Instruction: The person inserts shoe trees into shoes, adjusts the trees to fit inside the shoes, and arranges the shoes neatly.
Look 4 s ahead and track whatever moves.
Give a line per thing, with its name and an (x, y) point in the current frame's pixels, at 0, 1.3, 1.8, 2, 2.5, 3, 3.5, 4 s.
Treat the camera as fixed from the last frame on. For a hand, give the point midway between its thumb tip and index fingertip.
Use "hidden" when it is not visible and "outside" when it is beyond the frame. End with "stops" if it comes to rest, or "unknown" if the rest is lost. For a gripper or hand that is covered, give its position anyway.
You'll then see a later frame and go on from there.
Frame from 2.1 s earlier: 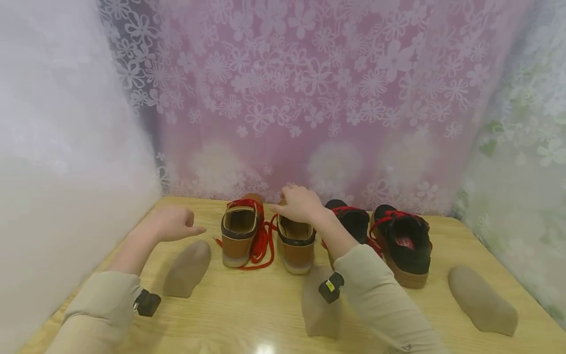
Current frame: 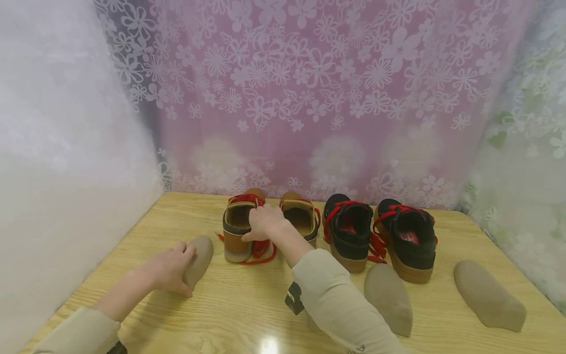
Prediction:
beige shoe tree: (196, 262) (200, 259) (200, 252) (200, 246) (202, 236) (203, 229) (208, 226) (216, 226)
left hand: (199, 278) (199, 274) (200, 261) (199, 255) (199, 243) (202, 237) (206, 233) (215, 231)

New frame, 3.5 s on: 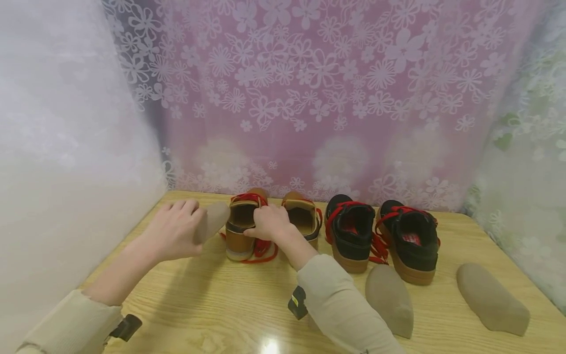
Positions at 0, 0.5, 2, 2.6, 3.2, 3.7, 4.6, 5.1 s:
beige shoe tree: (210, 222) (219, 222) (237, 220) (240, 219) (243, 220) (245, 218) stops
left hand: (208, 230) (217, 229) (239, 224) (241, 222) (245, 221) (247, 219) (251, 218) (253, 217)

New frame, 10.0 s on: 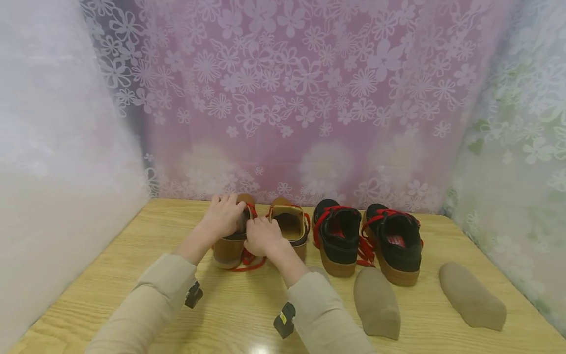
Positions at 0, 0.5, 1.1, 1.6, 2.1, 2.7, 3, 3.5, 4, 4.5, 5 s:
left hand: (248, 218) (247, 216) (247, 215) (245, 214) (245, 212) (246, 215) (249, 215) (260, 222) (277, 236) (283, 242) (283, 245)
right hand: (254, 234) (254, 234) (254, 234) (254, 234) (255, 234) (258, 234) (267, 232) (283, 232) (301, 240) (311, 266) (313, 302)

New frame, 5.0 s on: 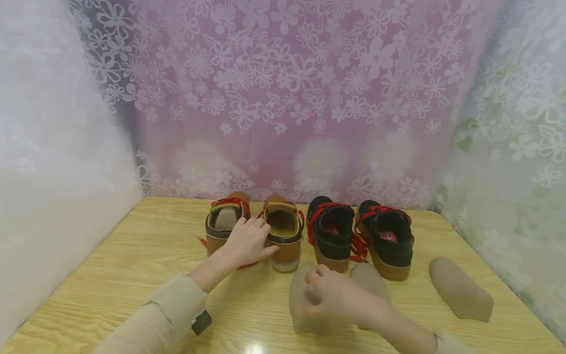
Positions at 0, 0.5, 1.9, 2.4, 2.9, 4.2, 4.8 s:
right hand: (308, 298) (312, 317) (312, 312) (317, 316) (317, 314) (306, 312) (323, 309)

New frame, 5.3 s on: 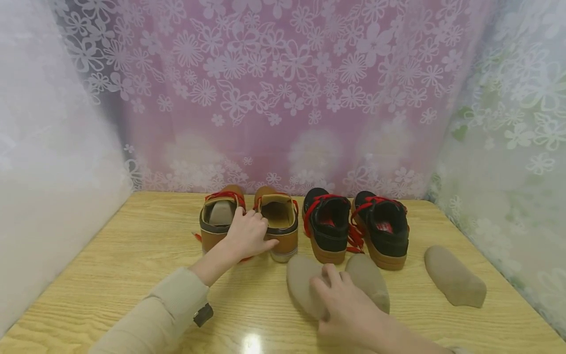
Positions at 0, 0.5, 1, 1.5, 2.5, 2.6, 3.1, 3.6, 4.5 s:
beige shoe tree: (306, 284) (307, 268) (307, 255) (306, 230) (291, 214) (291, 214) (285, 213) (281, 212) (274, 212)
right hand: (326, 303) (327, 285) (327, 265) (322, 235) (301, 216) (300, 216) (295, 214) (291, 214) (282, 213)

